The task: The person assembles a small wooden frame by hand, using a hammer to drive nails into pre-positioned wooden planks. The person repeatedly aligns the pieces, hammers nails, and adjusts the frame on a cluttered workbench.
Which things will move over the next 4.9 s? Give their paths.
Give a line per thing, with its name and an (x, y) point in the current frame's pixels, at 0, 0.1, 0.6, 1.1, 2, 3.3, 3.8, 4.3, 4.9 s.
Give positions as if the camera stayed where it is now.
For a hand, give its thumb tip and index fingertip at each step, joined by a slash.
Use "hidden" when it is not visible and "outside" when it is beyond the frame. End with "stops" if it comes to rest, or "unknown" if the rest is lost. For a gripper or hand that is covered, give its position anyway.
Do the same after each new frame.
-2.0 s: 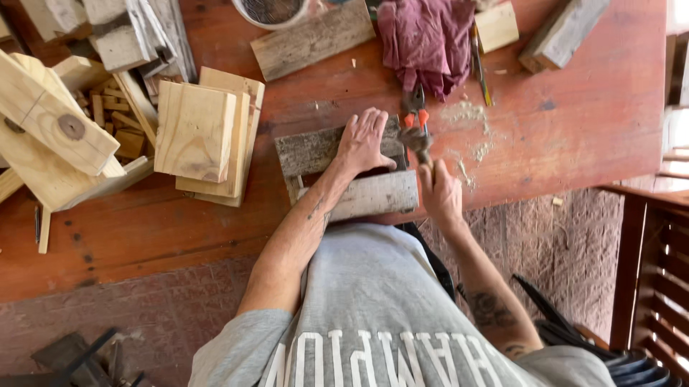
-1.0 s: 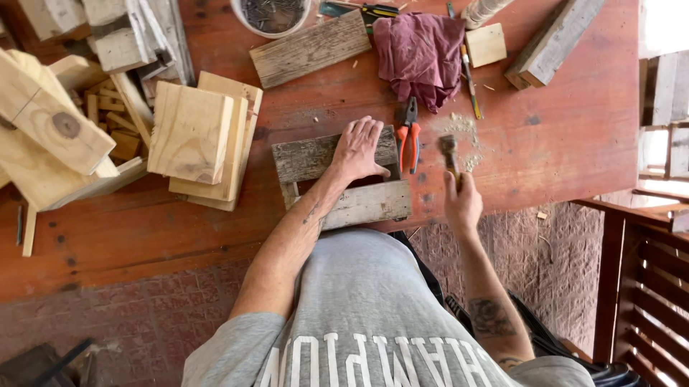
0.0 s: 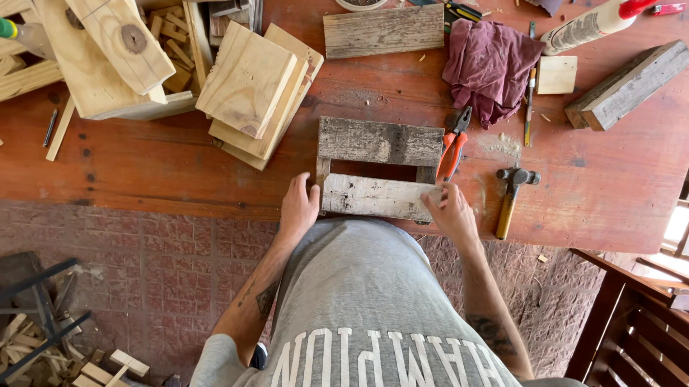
whitewashed wooden plank: (381, 199) (383, 198) (387, 198) (317, 165) (305, 187) (286, 180) stops
left hand: (317, 186)/(311, 175) (309, 202)/(309, 182) (343, 212)/(354, 176) (317, 229)/(305, 190) (294, 235)/(269, 201) (398, 169)/(397, 115) (398, 169)/(397, 118) (393, 166)/(402, 115) (397, 168)/(403, 114)
right hand: (421, 195)/(441, 186) (419, 213)/(443, 187) (446, 203)/(449, 177) (408, 213)/(428, 190) (406, 193)/(432, 183) (410, 197)/(436, 169) stops

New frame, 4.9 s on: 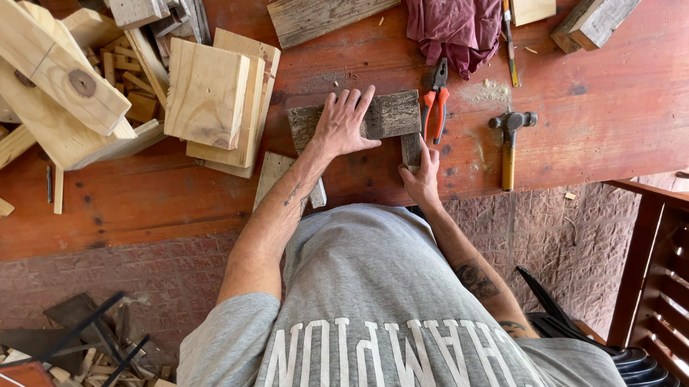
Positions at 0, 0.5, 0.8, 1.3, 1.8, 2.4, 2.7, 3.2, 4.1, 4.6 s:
whitewashed wooden plank: (274, 181) (274, 191) (271, 210) (342, 190) (364, 180) stops
left hand: (379, 143)/(372, 85) (286, 222)/(245, 200) (273, 234)/(251, 224) (336, 205)/(349, 196) (299, 199)/(301, 183) (300, 208)/(302, 181) (334, 208)/(302, 174) (320, 207)/(298, 175) (319, 212)/(297, 166) (308, 177)/(290, 149)
right hand: (400, 170)/(420, 133) (446, 142)/(441, 134) (435, 136)/(432, 128) (407, 166)/(398, 158) (413, 158)/(410, 147) (422, 194)/(425, 161) (412, 201)/(416, 149) (416, 197)/(414, 148) (413, 198)/(410, 147) (400, 198)/(426, 148)

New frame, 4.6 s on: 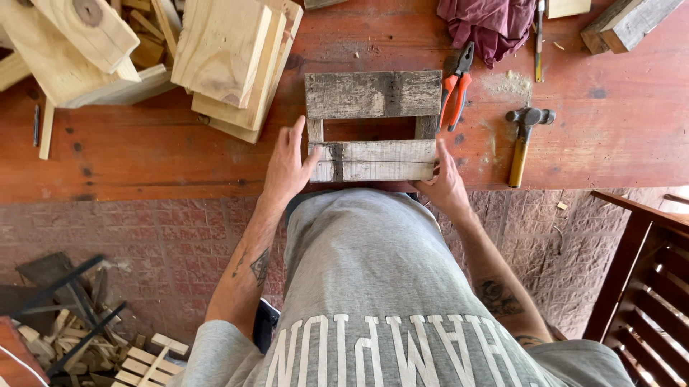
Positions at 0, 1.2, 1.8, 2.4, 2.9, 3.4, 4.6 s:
left hand: (319, 149)/(304, 117) (399, 117)/(426, 64) (300, 121)/(292, 110) (323, 130)/(304, 116) (314, 192)/(307, 141) (319, 187)/(313, 138) (311, 179)/(311, 130)
right hand: (410, 182)/(442, 134) (418, 182)/(437, 138) (436, 166)/(441, 131) (422, 156)/(438, 119) (423, 183)/(421, 133) (426, 182)/(420, 135) (422, 179)/(426, 126)

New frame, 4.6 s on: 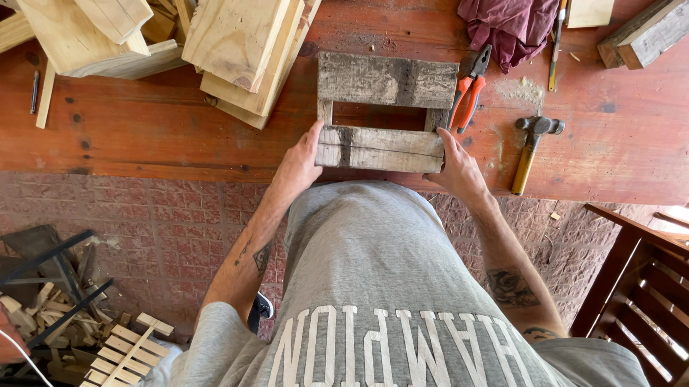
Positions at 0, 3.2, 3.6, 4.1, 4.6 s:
whitewashed wooden plank: (379, 149) (376, 118) stops
left hand: (318, 170)/(323, 121) outside (439, 104)/(440, 101) (437, 113)/(436, 112) (438, 115)/(437, 112)
right hand: (429, 179)/(438, 127) (445, 166)/(476, 127) stops

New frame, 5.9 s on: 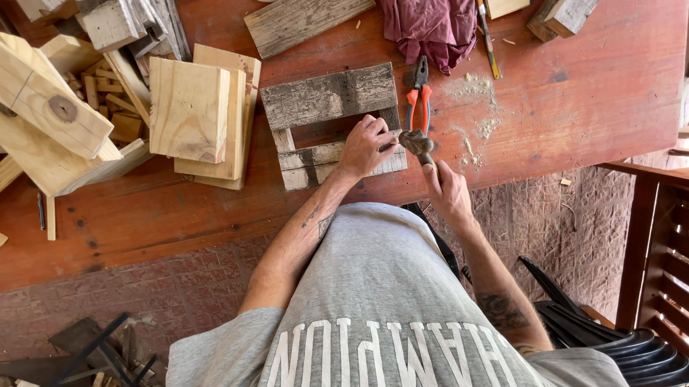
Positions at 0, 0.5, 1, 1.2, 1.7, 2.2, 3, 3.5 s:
ball-peen hammer with yellow handle: (425, 159) (428, 162) (428, 157) (425, 155) (466, 133) (456, 140) stops
maroon rag: (428, 24) (428, 24) (428, 24) (428, 24) (428, 24) outside (424, 24) (424, 24)
left hand: (394, 142)/(389, 145) (395, 144)/(390, 145) (393, 144)/(393, 138) (382, 130)/(391, 113) (338, 129)/(343, 124) (313, 153)/(319, 150) (292, 144)/(299, 140) (289, 153)/(295, 148)
right hand: (426, 167)/(434, 183) (430, 169)/(436, 184) (432, 164)/(435, 182) (429, 160)/(430, 177) (456, 145)/(476, 144) outside (396, 7)/outside outside/(420, 2)

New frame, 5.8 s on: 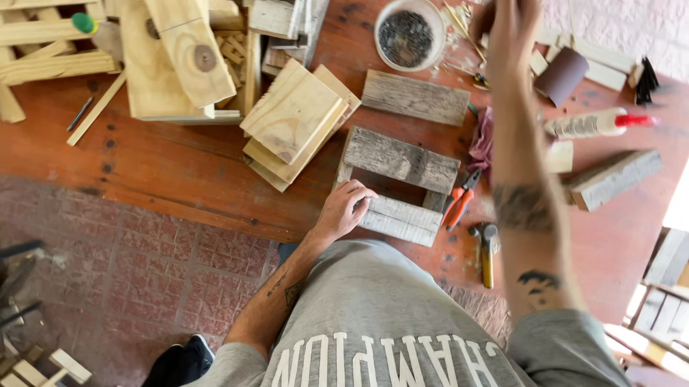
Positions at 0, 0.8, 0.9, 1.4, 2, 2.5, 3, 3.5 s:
ball-peen hammer with yellow handle: (487, 250) (492, 241) (494, 243) (492, 247) (496, 256) stops
left hand: (367, 198)/(375, 199) (401, 239)/(421, 201) (401, 239)/(423, 201) (395, 233)/(419, 195) stops
right hand: (506, 21)/(485, 50) (483, 254)/(495, 255) (485, 252)/(496, 255) (478, 252)/(488, 259) (482, 255)/(495, 251) (423, 250)/(443, 204) stops

